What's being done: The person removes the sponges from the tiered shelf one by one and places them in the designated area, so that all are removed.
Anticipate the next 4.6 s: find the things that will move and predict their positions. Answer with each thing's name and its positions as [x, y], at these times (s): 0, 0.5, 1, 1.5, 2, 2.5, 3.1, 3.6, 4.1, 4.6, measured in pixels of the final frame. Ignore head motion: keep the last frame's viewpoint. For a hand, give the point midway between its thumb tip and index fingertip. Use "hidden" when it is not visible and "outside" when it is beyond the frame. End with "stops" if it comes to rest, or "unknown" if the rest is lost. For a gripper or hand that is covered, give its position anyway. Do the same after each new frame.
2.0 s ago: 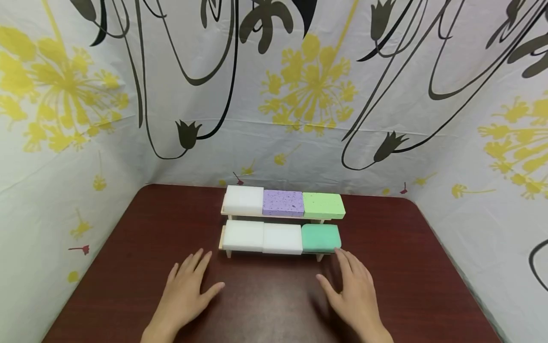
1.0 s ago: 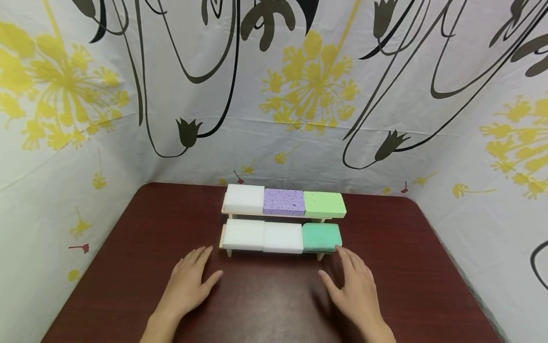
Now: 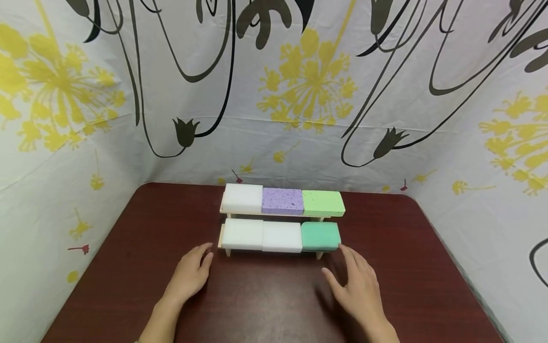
left hand: [216, 248] [216, 246] [215, 247] [216, 245] [219, 243] [223, 243] stops
right hand: [337, 257] [339, 254] [351, 239] [356, 233] [358, 228] [356, 225] [353, 220] [351, 217] [346, 213] [340, 207]

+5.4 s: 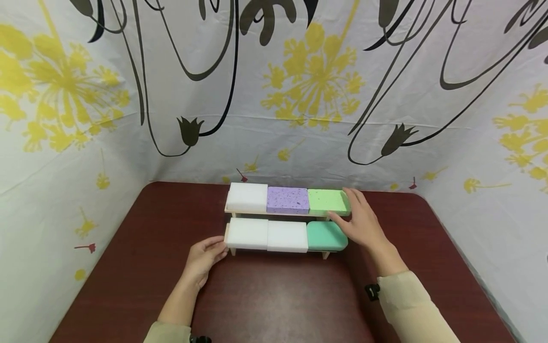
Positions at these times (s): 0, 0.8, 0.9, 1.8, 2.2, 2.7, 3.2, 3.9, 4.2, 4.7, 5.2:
light green sponge: [329, 202] [328, 201] [328, 201] [336, 199] [344, 199] [353, 202] [362, 203] [363, 214] [361, 219] [356, 222] [356, 224]
right hand: [340, 201] [335, 199] [335, 200] [344, 199] [351, 199] [360, 202] [369, 204] [371, 213] [369, 219] [364, 222] [363, 223]

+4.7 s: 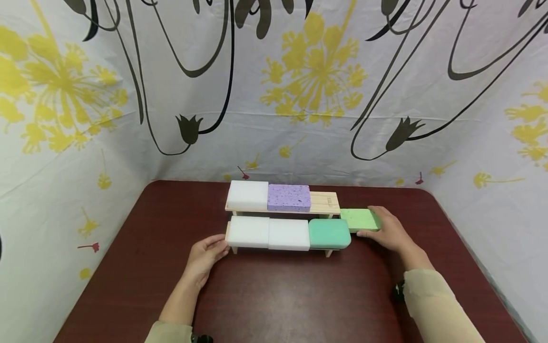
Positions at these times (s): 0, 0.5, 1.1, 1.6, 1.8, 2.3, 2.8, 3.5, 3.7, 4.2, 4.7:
right hand: [368, 219] [367, 221] [367, 223] [367, 222] [370, 217] [373, 206] [368, 201] [359, 198] [355, 200] [347, 200] [339, 200]

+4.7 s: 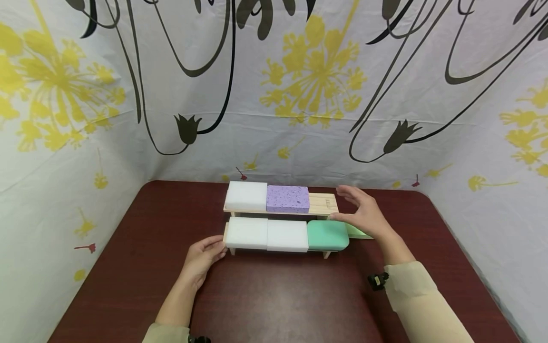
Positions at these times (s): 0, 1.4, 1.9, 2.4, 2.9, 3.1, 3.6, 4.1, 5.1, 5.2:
purple sponge: [288, 199] [288, 199] [288, 199] [288, 199] [288, 199] [288, 198] [289, 199] [298, 199] [318, 199] [320, 199]
right hand: [338, 202] [320, 201] [314, 201] [310, 201] [303, 199] [301, 199] [303, 198] [311, 199] [332, 200] [335, 200]

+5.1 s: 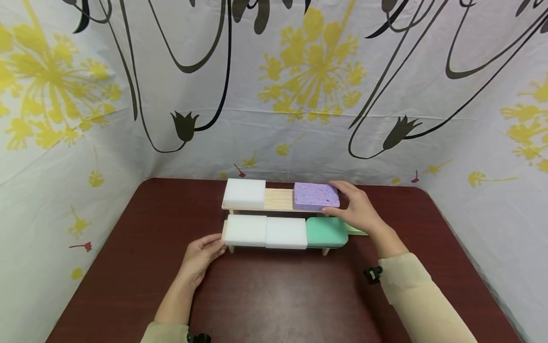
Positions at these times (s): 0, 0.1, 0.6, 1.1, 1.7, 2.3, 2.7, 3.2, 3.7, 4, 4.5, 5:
purple sponge: [316, 196] [319, 197] [331, 195] [342, 196] [355, 198] [368, 202] [377, 207] [384, 213] [394, 217] [401, 218] [401, 225] [399, 225]
right hand: [331, 197] [333, 197] [346, 197] [357, 198] [370, 200] [383, 204] [391, 208] [398, 213] [407, 216] [413, 217] [413, 223] [411, 225]

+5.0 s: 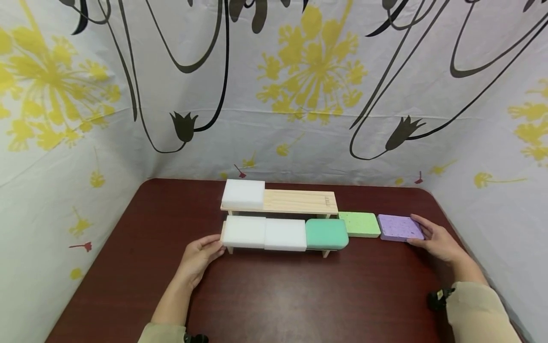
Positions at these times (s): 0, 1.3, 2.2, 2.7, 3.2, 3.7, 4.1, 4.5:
right hand: [414, 228] [416, 215] [392, 200] [371, 198] [356, 197] [335, 194] [322, 194] [313, 194]

